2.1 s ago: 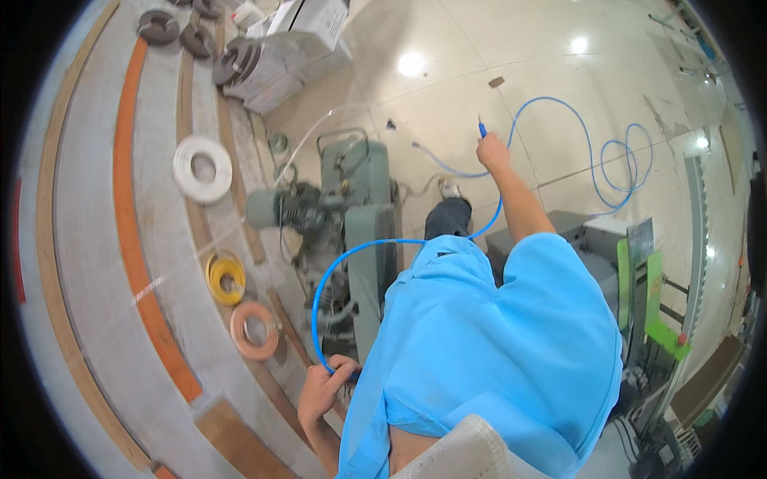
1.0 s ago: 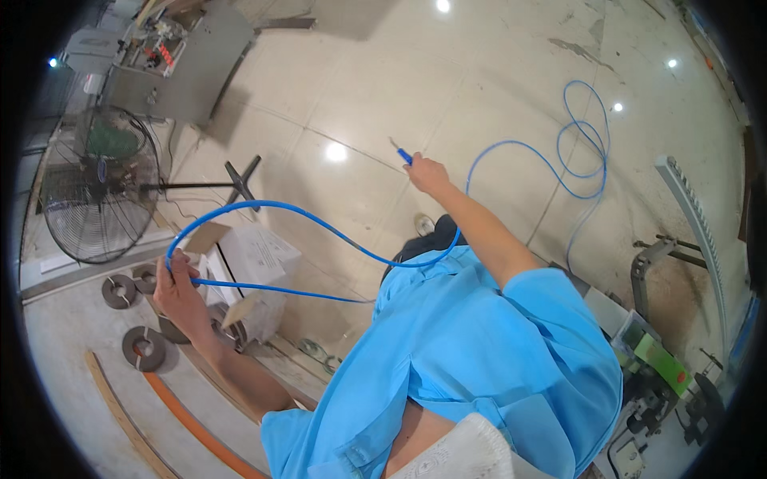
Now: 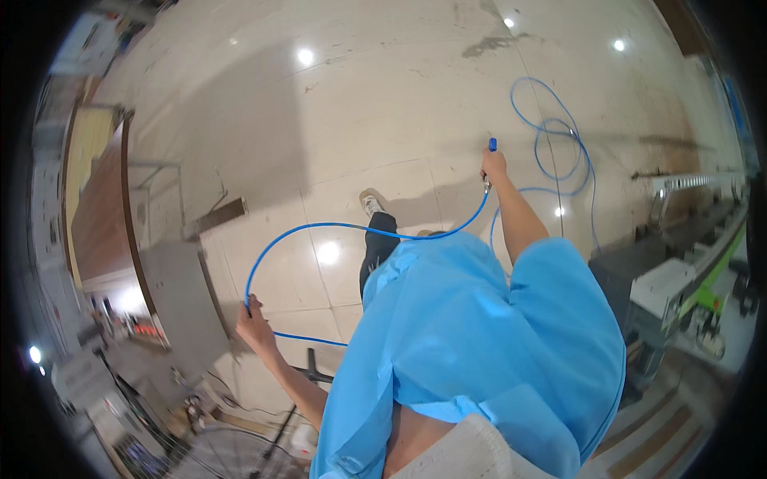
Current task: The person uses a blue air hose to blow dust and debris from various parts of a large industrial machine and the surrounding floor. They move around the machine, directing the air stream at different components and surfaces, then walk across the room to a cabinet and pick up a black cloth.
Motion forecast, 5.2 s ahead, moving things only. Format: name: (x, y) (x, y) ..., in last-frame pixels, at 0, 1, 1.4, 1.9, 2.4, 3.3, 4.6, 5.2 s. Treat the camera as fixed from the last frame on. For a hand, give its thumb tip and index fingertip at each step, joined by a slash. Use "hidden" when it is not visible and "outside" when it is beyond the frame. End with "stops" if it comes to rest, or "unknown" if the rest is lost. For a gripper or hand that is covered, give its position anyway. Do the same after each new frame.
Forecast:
blue air blow gun: (493, 145) (545, 167) (584, 167) (618, 134) (571, 23) outside (198, 54) (156, 75)
long blue air hose: (330, 224) (520, 6) (569, 23) (598, 19) outside (441, 31) (217, 62) (177, 83)
left hand: (247, 296)/(253, 302) outside outside outside (471, 45)/(480, 61) (509, 99)/(518, 100) (251, 79)/(264, 78) (195, 100)/(207, 96)
right hand: (484, 149)/(484, 164) (547, 162)/(539, 162) (586, 162)/(579, 159) (617, 129)/(610, 127) (577, 24)/(573, 31) outside (201, 50)/(206, 51) (156, 75)/(161, 72)

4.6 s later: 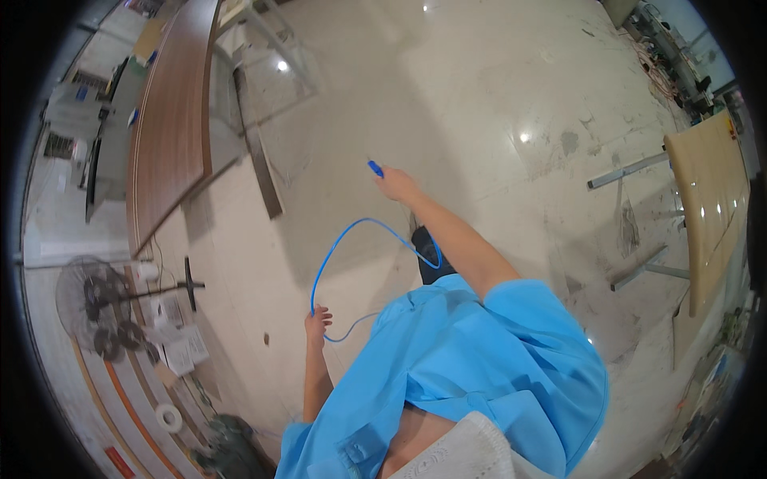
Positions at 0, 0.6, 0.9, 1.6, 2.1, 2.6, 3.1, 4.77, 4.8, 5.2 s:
blue air blow gun: (376, 169) (376, 56) (394, 5) outside outside outside outside outside outside outside
long blue air hose: (357, 222) (353, 121) (348, 15) outside outside outside outside outside outside outside
left hand: (319, 304)/(329, 310) (318, 187)/(329, 198) (311, 67)/(318, 76) outside/(350, 7) outside outside outside outside stops
right hand: (378, 178)/(386, 177) (374, 59)/(383, 61) (391, 8)/(400, 11) outside outside outside outside outside outside outside

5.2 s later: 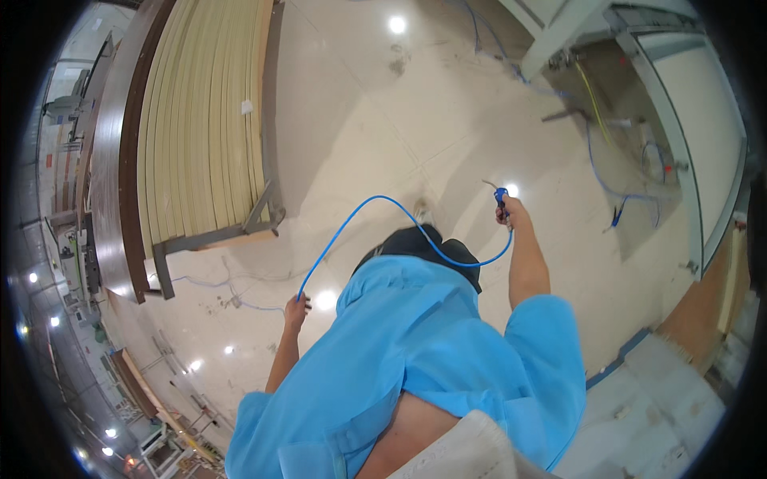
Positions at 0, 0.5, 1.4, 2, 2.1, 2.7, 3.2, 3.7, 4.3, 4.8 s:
blue air blow gun: (501, 196) (506, 73) (399, 22) (414, 153) (400, 155) (149, 120) (150, 56) (165, 0) outside (323, 24)
long blue air hose: (375, 198) (344, 111) (318, 134) (399, 276) (412, 294) (234, 182) (196, 133) (187, 79) (209, 43) (261, 86)
left hand: (302, 292)/(309, 302) (311, 258)/(321, 263) (426, 295)/(444, 293) (508, 337)/(519, 333) (510, 338)/(522, 335) (383, 257)/(392, 255) (323, 196)/(332, 194) (266, 158)/(276, 162) (275, 98)/(284, 102) (282, 129)/(295, 138)
right hand: (506, 186)/(502, 197) (508, 72)/(499, 75) (401, 22)/(398, 29) (411, 151)/(415, 154) (395, 151)/(401, 156) (159, 111)/(165, 105) (153, 53)/(159, 50) (167, 1)/outside outside (322, 21)/(324, 23)

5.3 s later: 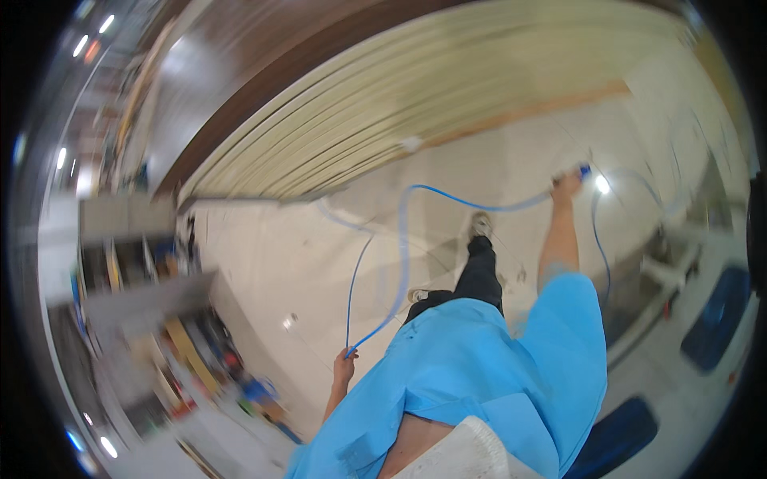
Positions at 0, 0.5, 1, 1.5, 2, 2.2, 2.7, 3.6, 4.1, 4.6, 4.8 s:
blue air blow gun: (582, 172) (362, 260) (275, 313) (233, 338) (234, 264) (220, 261) (181, 268) (161, 253) (158, 235) (153, 222) (151, 218)
long blue air hose: (413, 187) (311, 341) (306, 349) (256, 357) (230, 327) (216, 310) (187, 292) (157, 265) (156, 252) (149, 240) (147, 235)
grey metal cabinet door: (144, 305) (144, 305) (144, 305) (144, 305) (144, 305) (144, 305) (144, 305) (126, 311) (127, 306) (121, 295) (120, 291)
left hand: (351, 348)/(355, 351) (342, 415)/(344, 415) (316, 383)/(321, 381) (282, 381)/(291, 379) (215, 356)/(219, 356) (202, 336)/(205, 335) (185, 311)/(188, 312) (151, 276)/(157, 282) (153, 271)/(157, 274) (146, 264)/(149, 266) (145, 262)/(147, 264)
right hand: (571, 171)/(565, 173) (362, 256)/(367, 264) (274, 317)/(280, 308) (238, 340)/(239, 334) (233, 271)/(240, 266) (220, 266)/(226, 260) (182, 272)/(186, 266) (160, 255)/(164, 249) (156, 237)/(161, 231) (151, 223)/(157, 218) (148, 220)/(154, 215)

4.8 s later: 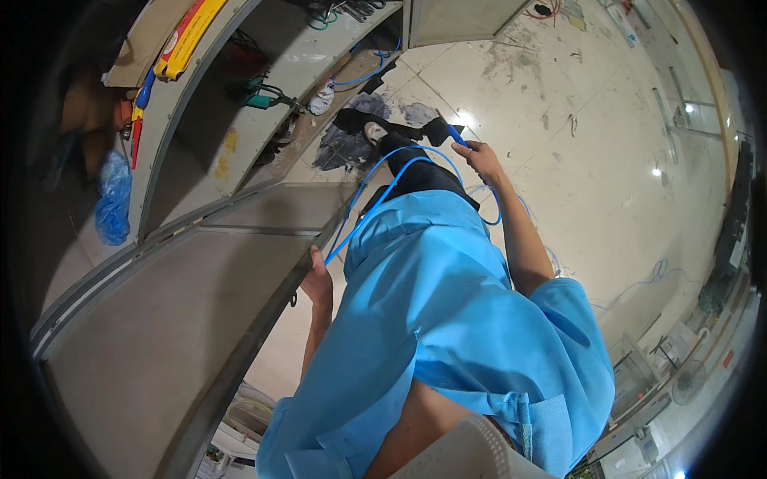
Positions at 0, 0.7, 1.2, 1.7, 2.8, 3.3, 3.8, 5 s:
blue air blow gun: (458, 138) (450, 114) (453, 83) (465, 69) (499, 86) (543, 70) outside (587, 149)
long blue air hose: (407, 164) (386, 135) (373, 103) (410, 79) (449, 85) (453, 80) outside (528, 203)
grey metal cabinet door: (180, 323) (159, 246) (154, 222) (197, 203) (234, 173) (174, 157) (105, 167) (139, 180)
grey metal cabinet door: (461, 20) (461, 20) (461, 20) (461, 20) (461, 20) (461, 20) outside (557, 20)
left hand: (315, 247)/(313, 245) (294, 174)/(297, 176) (288, 151)/(289, 155) (285, 162)/(282, 164) (284, 161)/(279, 166) (256, 112)/(241, 146) (215, 107)/(207, 126) (227, 95)/(227, 109)
right hand: (455, 145)/(463, 148) (449, 121)/(460, 123) (454, 89)/(466, 103) (459, 79)/(475, 85) (490, 91)/(502, 107) (534, 75)/(537, 79) outside (575, 155)/(573, 159)

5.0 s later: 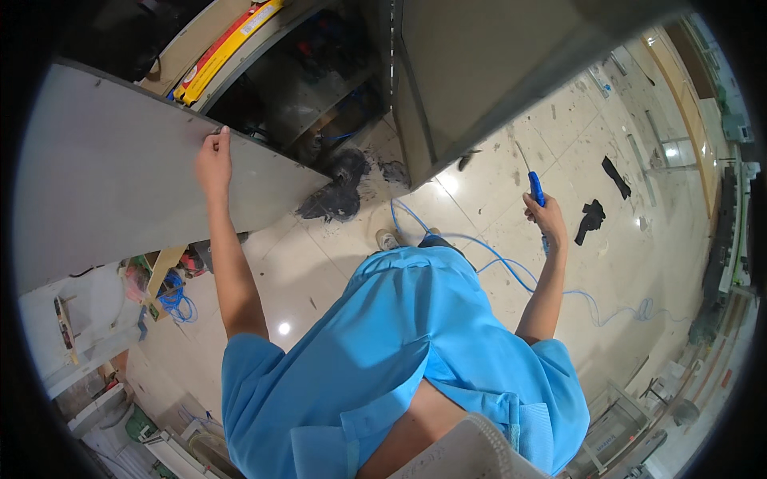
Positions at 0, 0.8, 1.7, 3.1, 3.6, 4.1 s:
blue air blow gun: (536, 188) (299, 128) (248, 113) (260, 109) (261, 109) (443, 169)
long blue air hose: (479, 243) (297, 241) (292, 221) (281, 204) (282, 209) (419, 205)
grey metal cabinet door: (150, 174) (117, 211) (90, 198) (98, 197) (94, 176) (136, 162)
grey metal cabinet door: (503, 72) (327, 44) (316, 52) (306, 40) (311, 53) (258, 28)
left hand: (226, 128)/(225, 141) (186, 129)/(174, 125) (169, 103)/(170, 74) (187, 84)/(183, 57) (187, 79)/(187, 51) (226, 85)/(220, 68)
right hand: (522, 194)/(523, 200) (281, 140)/(283, 126) (241, 122)/(243, 103) (243, 117)/(245, 113) (241, 117)/(247, 115) (432, 171)/(451, 177)

